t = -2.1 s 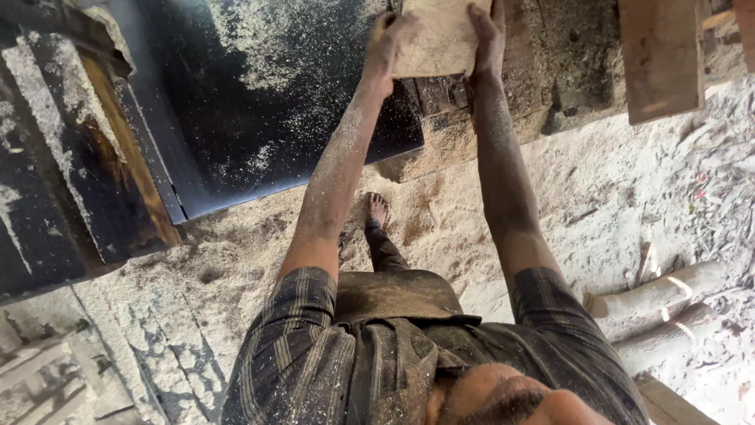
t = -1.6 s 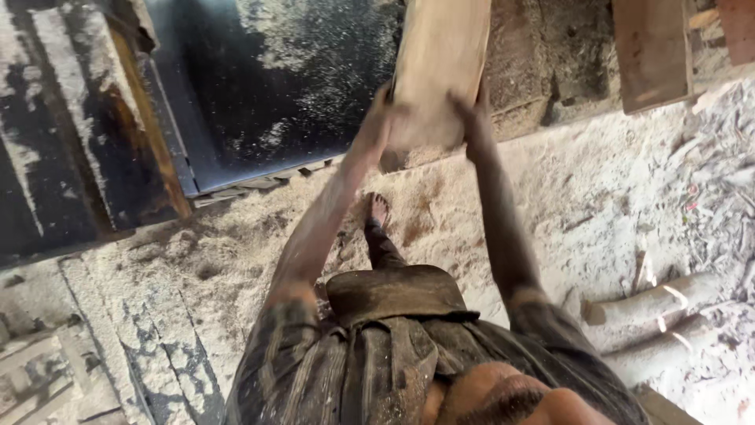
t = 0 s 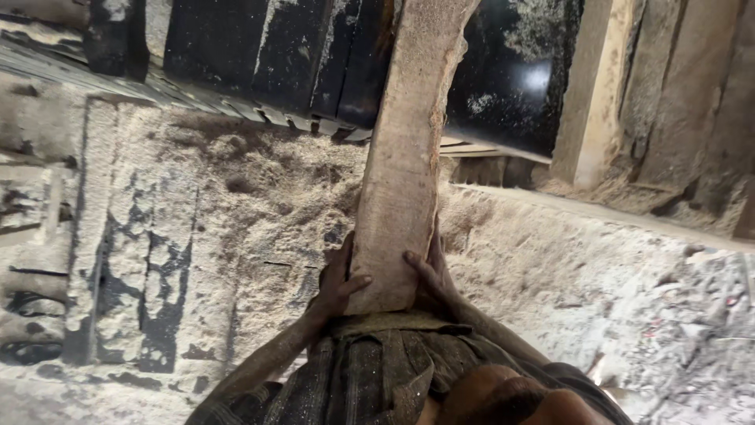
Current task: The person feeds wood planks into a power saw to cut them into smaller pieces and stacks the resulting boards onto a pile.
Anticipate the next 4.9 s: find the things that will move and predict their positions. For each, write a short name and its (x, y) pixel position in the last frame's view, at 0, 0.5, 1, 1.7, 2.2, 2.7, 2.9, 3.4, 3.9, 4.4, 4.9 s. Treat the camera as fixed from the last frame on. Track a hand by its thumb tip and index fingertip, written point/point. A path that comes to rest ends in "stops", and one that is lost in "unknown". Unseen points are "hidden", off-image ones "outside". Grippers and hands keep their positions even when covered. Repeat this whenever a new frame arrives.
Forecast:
wide pale wood slab with bark edge: (408, 148) (398, 82) (407, 35) (395, 19) outside outside outside outside outside (522, 26) (587, 65)
narrow pale wood plank with bark edge: (593, 92) (593, 92) (593, 92) (593, 92) (593, 92) (593, 92) (558, 54) (564, 65) (438, 152) (388, 162) (390, 108)
left hand: (372, 278)/(353, 229) (369, 232)/(348, 186) (360, 164)/(337, 121) (364, 224)/(346, 187) (370, 160)/(353, 119) (365, 84)/(352, 60) (360, 82)/(348, 65) (385, 2)/(370, 3) (413, 230)/(399, 206) (367, 257)/(368, 234) (362, 235)/(364, 217)
right hand: (405, 254)/(432, 212) (398, 214)/(431, 175) (400, 150)/(422, 118) (396, 187)/(402, 176) (421, 121)/(427, 97) (450, 45)/(501, 5) (528, 75)/(605, 36) (536, 84)/(594, 56) (403, 174)/(458, 133) (353, 217)/(407, 162) (351, 194)/(403, 144)

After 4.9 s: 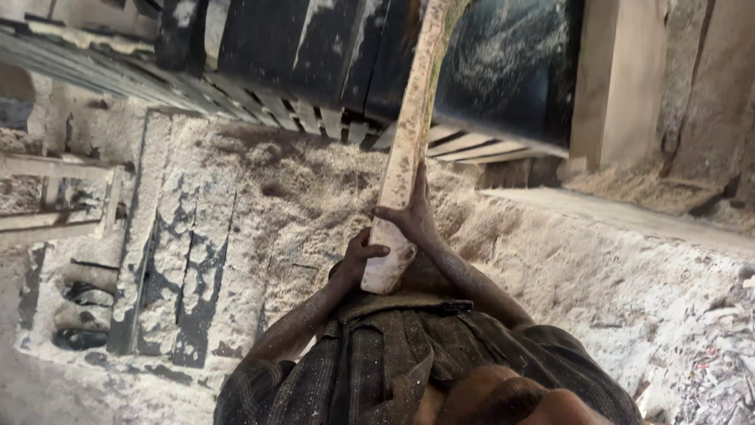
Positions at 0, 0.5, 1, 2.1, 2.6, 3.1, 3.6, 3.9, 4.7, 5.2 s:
wide pale wood slab with bark edge: (616, 83) (616, 83) (616, 83) (616, 83) (585, 99) (435, 178) (412, 166) (417, 140) (416, 75) (427, 101)
narrow pale wood plank with bark edge: (409, 142) (405, 102) (408, 112) (432, 20) (464, 34) (512, 55) (592, 89) stops
left hand: (384, 250)/(386, 232) (386, 202)/(380, 181) (387, 195)/(376, 170) (396, 80)/(397, 63) (471, 150)/(459, 129) (396, 270)/(395, 242) (385, 252)/(385, 228) (380, 251)/(382, 223) (378, 168)/(380, 154) (379, 209)/(378, 180)
right hand: (374, 212)/(425, 162) (372, 161)/(423, 112) (393, 138)/(428, 99) (425, 57)/(452, 40) (575, 70)/(630, 60) (428, 168)/(472, 126) (414, 152)/(452, 108) (411, 148)/(450, 104) (417, 72)/(454, 45) (417, 208)/(433, 191)

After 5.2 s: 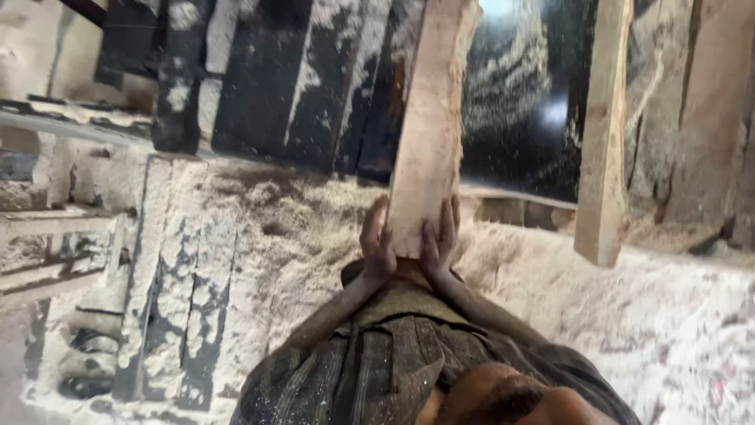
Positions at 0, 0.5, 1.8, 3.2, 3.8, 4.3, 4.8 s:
wide pale wood slab with bark edge: (431, 124) (412, 69) hidden (621, 118) stops
narrow pale wood plank with bark edge: (605, 130) (605, 130) (431, 195) (424, 121) (436, 122) (448, 62) (446, 57)
left hand: (388, 230)/(384, 201) (376, 138)/(369, 116) (419, 294)/(414, 272) (428, 218)/(388, 157) (415, 219)/(396, 168) (412, 142)/(401, 109) (424, 124)/(390, 68)
right hand: (425, 225)/(440, 207) (429, 142)/(441, 119) (400, 240)/(447, 192) (410, 190)/(417, 157) (412, 189)/(441, 161) (420, 137)/(448, 115) (499, 105)/(528, 90)

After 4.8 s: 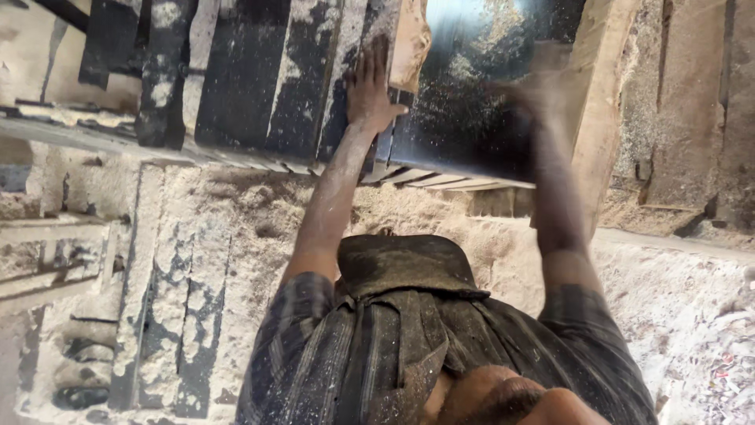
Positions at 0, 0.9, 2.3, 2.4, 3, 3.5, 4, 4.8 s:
wide pale wood slab with bark edge: (599, 100) (429, 239) (412, 127) (411, 121) (420, 143) (432, 82) (560, 178) (560, 178)
left hand: (411, 110)/(376, 49) (398, 298)/(400, 263) (382, 195)/(387, 192) (379, 190)/(383, 183) (383, 224)/(380, 202) (379, 117)/(374, 95) (379, 125)/(357, 104) (450, 238)/(436, 214)
right hand: (491, 91)/(523, 75) (414, 219)/(459, 170) (393, 153)/(437, 109) (397, 143)/(438, 101) (414, 225)/(425, 206) (431, 131)/(449, 102) (460, 166)/(509, 135) (722, 268)/outside

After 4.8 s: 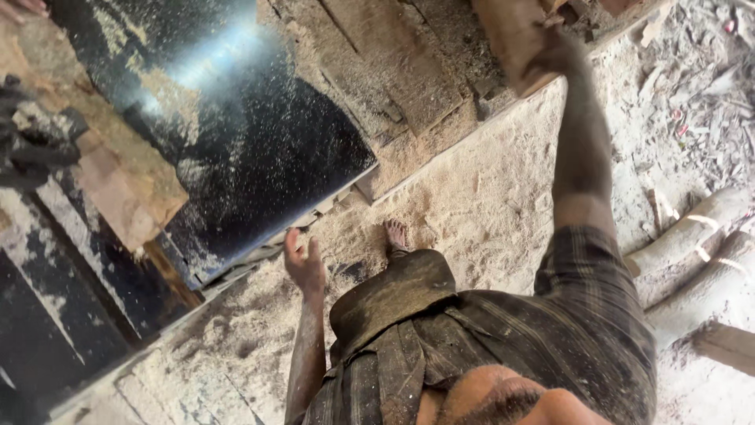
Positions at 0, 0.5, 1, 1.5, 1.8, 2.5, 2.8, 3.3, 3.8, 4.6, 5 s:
wide pale wood slab with bark edge: (112, 171) (112, 171) (112, 171) (112, 171) (112, 171) (112, 171) (112, 171) (112, 171) (112, 171) (277, 139) (229, 315)
reddish-brown wood plank: (517, 41) (306, 163) (238, 352) (154, 402) (127, 390) (113, 317) (127, 307) (98, 344) (76, 239) hidden hidden
left hand: (313, 235)/(292, 226) (310, 193)/(324, 183) (364, 341)/(343, 309) (320, 363)/(307, 328) (308, 364)/(296, 326) (266, 295)/(204, 274) (254, 282)/(190, 264) (281, 305)/(227, 292) (213, 230)/(158, 219) (288, 249)/(249, 236) (333, 339)/(320, 308)
right hand: (527, 47)/(571, 7) (341, 190)/(362, 162) (311, 320)/(325, 244) (259, 331)/(264, 255) (255, 328)/(266, 251) (205, 273)/(210, 202) (183, 260)/(189, 191) (257, 309)/(252, 267) (199, 227)/(198, 190) (266, 117)/(277, 69) (278, 317)/(276, 242)

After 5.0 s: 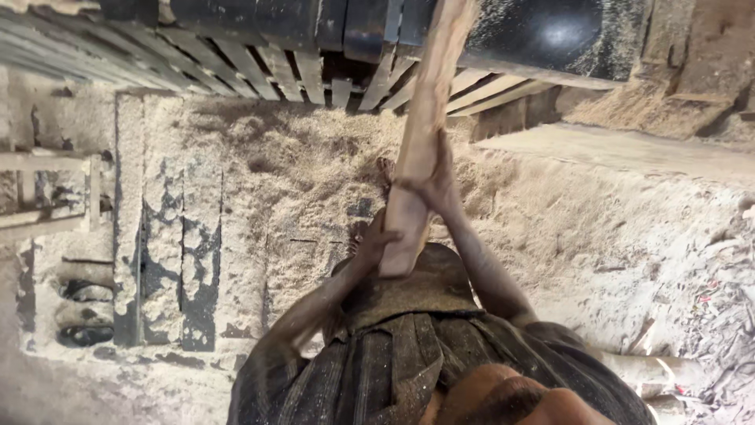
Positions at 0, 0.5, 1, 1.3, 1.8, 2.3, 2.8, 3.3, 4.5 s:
wide pale wood slab with bark edge: (425, 136) (413, 118) (413, 66) (414, 48) (428, 48) (418, 32) outside (572, 49) (572, 49)
reddish-brown wood plank: hidden hidden outside outside outside outside outside (571, 11) (422, 114)
left hand: (405, 235)/(401, 206) (398, 221)/(395, 195) (416, 222)/(376, 157) (410, 192)/(375, 124) (407, 155)/(371, 86) (389, 168)/(367, 117) (392, 54)/outside (405, 111)/(383, 65) (420, 231)/(382, 180)
right hand: (397, 179)/(448, 126) (387, 161)/(433, 107) (383, 155)/(431, 109) (380, 147)/(431, 103) (383, 100)/(430, 63) (398, 146)/(407, 132) (420, 16)/outside (506, 61)/(560, 32) (383, 181)/(425, 131)

